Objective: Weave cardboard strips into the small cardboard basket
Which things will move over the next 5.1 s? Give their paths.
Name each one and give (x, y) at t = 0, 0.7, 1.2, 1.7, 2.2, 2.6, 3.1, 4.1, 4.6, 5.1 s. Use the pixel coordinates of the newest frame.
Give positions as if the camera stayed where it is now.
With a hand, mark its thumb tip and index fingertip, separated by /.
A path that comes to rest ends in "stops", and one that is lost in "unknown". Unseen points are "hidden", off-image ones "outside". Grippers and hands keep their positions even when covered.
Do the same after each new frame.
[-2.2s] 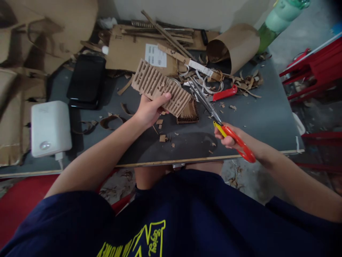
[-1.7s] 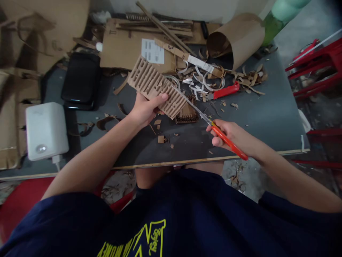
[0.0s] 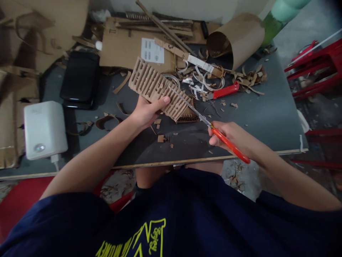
corrugated cardboard piece: (159, 89) (158, 90) (165, 93) (171, 99) (175, 105) (179, 103) (179, 110) (180, 113) (180, 113) (185, 120)
red and yellow scissors: (213, 128) (212, 128) (215, 128) (218, 128) (217, 130) (219, 128) (220, 132) (212, 131) (210, 133) (213, 132)
left hand: (170, 100)/(165, 87) (171, 106)/(167, 92) (169, 103)/(166, 92) (172, 105)/(167, 98) (176, 112)/(171, 103) (172, 102)/(165, 105) (170, 111)/(166, 112) (172, 111)/(169, 111) (173, 110)/(171, 112) (180, 122)/(178, 124)
right hand: (201, 138)/(215, 138) (200, 136)/(219, 137) (204, 131)/(223, 138) (207, 133)/(225, 139) (202, 136)/(223, 141) (205, 137)/(224, 139) (208, 143)/(219, 141) (199, 137)/(218, 140) (195, 136)/(211, 142) (197, 142)/(215, 133)

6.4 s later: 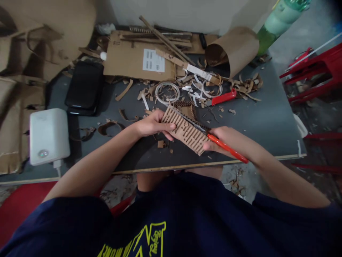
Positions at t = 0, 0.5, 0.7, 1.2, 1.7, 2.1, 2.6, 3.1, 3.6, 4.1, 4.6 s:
corrugated cardboard piece: (185, 130) (182, 122) (182, 123) (182, 127) (181, 133) (185, 133) (187, 133) (164, 91) (143, 71) (156, 77) (156, 77)
red and yellow scissors: (209, 136) (209, 133) (208, 135) (207, 136) (204, 138) (208, 138) (208, 139) (226, 114) (237, 112) (237, 118) (237, 118)
narrow cardboard strip: hidden hidden hidden hidden hidden hidden hidden hidden (194, 101) (189, 96) (186, 92)
left hand: (175, 128)/(177, 129) (175, 119)/(173, 121) (175, 120)/(173, 122) (175, 124)/(174, 125) (173, 131)/(175, 132) (178, 130)/(179, 131) (178, 129)/(180, 129) (152, 86)/(148, 95) (155, 95)/(131, 72) (157, 99)/(162, 97) (167, 105)/(171, 101)
right hand: (196, 145)/(211, 146) (197, 144)/(215, 144) (195, 146)/(211, 147) (191, 141)/(211, 148) (193, 159)/(200, 143) (212, 143)/(215, 146) (215, 146)/(216, 149) (216, 119)/(226, 126) (233, 113)/(237, 109) (193, 96)/(191, 99) (186, 88)/(189, 92)

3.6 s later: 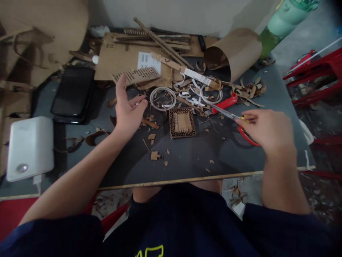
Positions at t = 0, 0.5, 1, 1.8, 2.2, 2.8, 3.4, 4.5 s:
corrugated cardboard piece: (136, 76) (151, 82) stops
red and yellow scissors: (239, 120) (239, 128) stops
narrow cardboard strip: (192, 106) (187, 101) (184, 98) (178, 127) (177, 134) (176, 137) (178, 139) (160, 101)
left hand: (150, 101)/(124, 77) (151, 106)/(157, 103) (162, 113)/(167, 108) (178, 118)/(173, 124) (179, 121)/(175, 126) (180, 125)/(176, 127) (178, 124)/(179, 124) (169, 110)/(165, 107)
right hand: (235, 120)/(238, 116) (191, 103)/(189, 105) (183, 94)/(187, 98) (180, 119)/(177, 118) (181, 123)/(176, 122) (180, 126)/(177, 127) (177, 118)/(178, 109) (185, 112)/(182, 110)

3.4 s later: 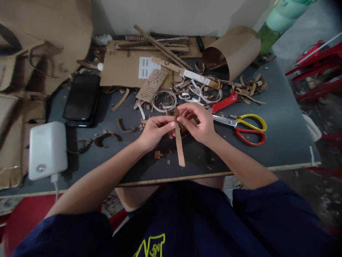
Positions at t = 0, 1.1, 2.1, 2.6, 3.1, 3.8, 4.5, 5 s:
narrow cardboard strip: (178, 138) (160, 103) (157, 105) (157, 105) (156, 104) (159, 101) (159, 102) (164, 103)
left hand: (178, 124)/(179, 124) (168, 111)/(166, 109) (174, 116)/(172, 115) (175, 116)/(172, 116) (176, 120)/(174, 117) (175, 121)/(175, 116) (178, 124)/(176, 116) (177, 128)/(178, 121)
right hand: (177, 119)/(177, 110) (184, 112)/(181, 111) (180, 121)/(176, 120) (181, 120)/(177, 121) (182, 120)/(180, 124) (176, 126)/(173, 120) (179, 121)/(176, 122) (178, 125)/(177, 122)

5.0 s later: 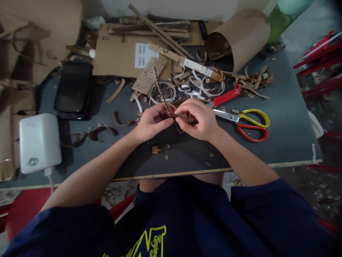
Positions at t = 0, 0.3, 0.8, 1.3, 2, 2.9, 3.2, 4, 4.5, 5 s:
narrow cardboard strip: (162, 95) (167, 93) (165, 93) (185, 93) (176, 89) (184, 95) (182, 94) (176, 98) (175, 96) (176, 92)
left hand: (176, 122)/(176, 115) (175, 120)/(179, 113) (182, 127)/(167, 112) (174, 115)/(174, 112) (175, 114)/(171, 110) (174, 116)/(177, 112) (173, 114)/(175, 110) (174, 116)/(174, 112) (175, 119)/(171, 111) (176, 116)/(172, 112)
right hand: (177, 119)/(175, 115) (176, 117)/(173, 117) (177, 111)/(176, 114) (177, 113)/(177, 117) (176, 113)/(174, 114) (177, 116)/(175, 119) (177, 116)/(176, 117) (179, 113)/(178, 118) (174, 118)/(176, 111) (176, 116)/(177, 118)

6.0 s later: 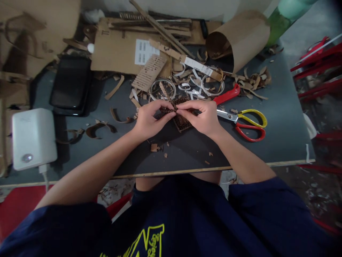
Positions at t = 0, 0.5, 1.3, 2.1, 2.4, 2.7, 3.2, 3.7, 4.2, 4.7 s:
narrow cardboard strip: (167, 97) (177, 97) (179, 103) (195, 75) (180, 92) (175, 92) (180, 95) (180, 90) (179, 92) (175, 96)
left hand: (177, 114)/(172, 110) (180, 121)/(171, 115) (179, 121)/(174, 116) (168, 106)/(158, 77) (177, 114)/(175, 98) (171, 109)/(174, 102) (172, 109)/(175, 104) (173, 111)/(176, 103) (173, 113)/(177, 105) (170, 108)/(172, 101)
right hand: (176, 111)/(175, 108) (175, 116)/(174, 117) (177, 121)/(179, 120) (195, 90)/(194, 93) (179, 106)/(178, 107) (177, 108)/(175, 103) (181, 105)/(176, 108) (178, 109)/(178, 103) (177, 110)/(177, 102) (176, 108)/(178, 101)

